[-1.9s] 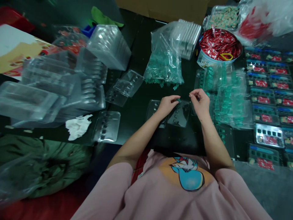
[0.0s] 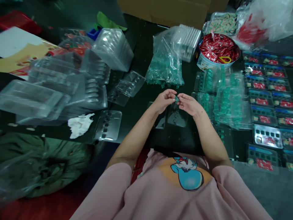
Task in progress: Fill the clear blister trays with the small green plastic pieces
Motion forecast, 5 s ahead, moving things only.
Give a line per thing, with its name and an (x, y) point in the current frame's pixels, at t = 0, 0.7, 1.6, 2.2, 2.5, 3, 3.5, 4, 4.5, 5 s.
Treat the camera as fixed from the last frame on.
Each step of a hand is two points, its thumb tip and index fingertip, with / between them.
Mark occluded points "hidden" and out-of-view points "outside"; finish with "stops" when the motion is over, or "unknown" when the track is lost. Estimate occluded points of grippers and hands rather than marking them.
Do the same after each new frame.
small green plastic piece: (177, 99) (177, 100) (179, 106) (179, 107) stops
small green plastic piece: hidden hidden hidden hidden (178, 86) (176, 95) (177, 97) (173, 99) (178, 99) (176, 104)
left hand: (176, 100)/(177, 95) (176, 100)/(178, 97) (177, 108)/(181, 106) (178, 107)/(181, 107) (177, 106)/(180, 104) (174, 97)/(176, 95) (175, 98)/(175, 98) (173, 98)/(174, 99) (178, 102)/(178, 96) (176, 106)/(178, 100)
right hand: (178, 98)/(178, 98) (178, 100)/(182, 97) (185, 103)/(187, 100) (181, 91)/(177, 87) (179, 89)/(176, 89) (176, 97)/(175, 94) (177, 99)/(177, 100) (174, 101)/(177, 103) (178, 99)/(180, 102) (182, 101)/(183, 101)

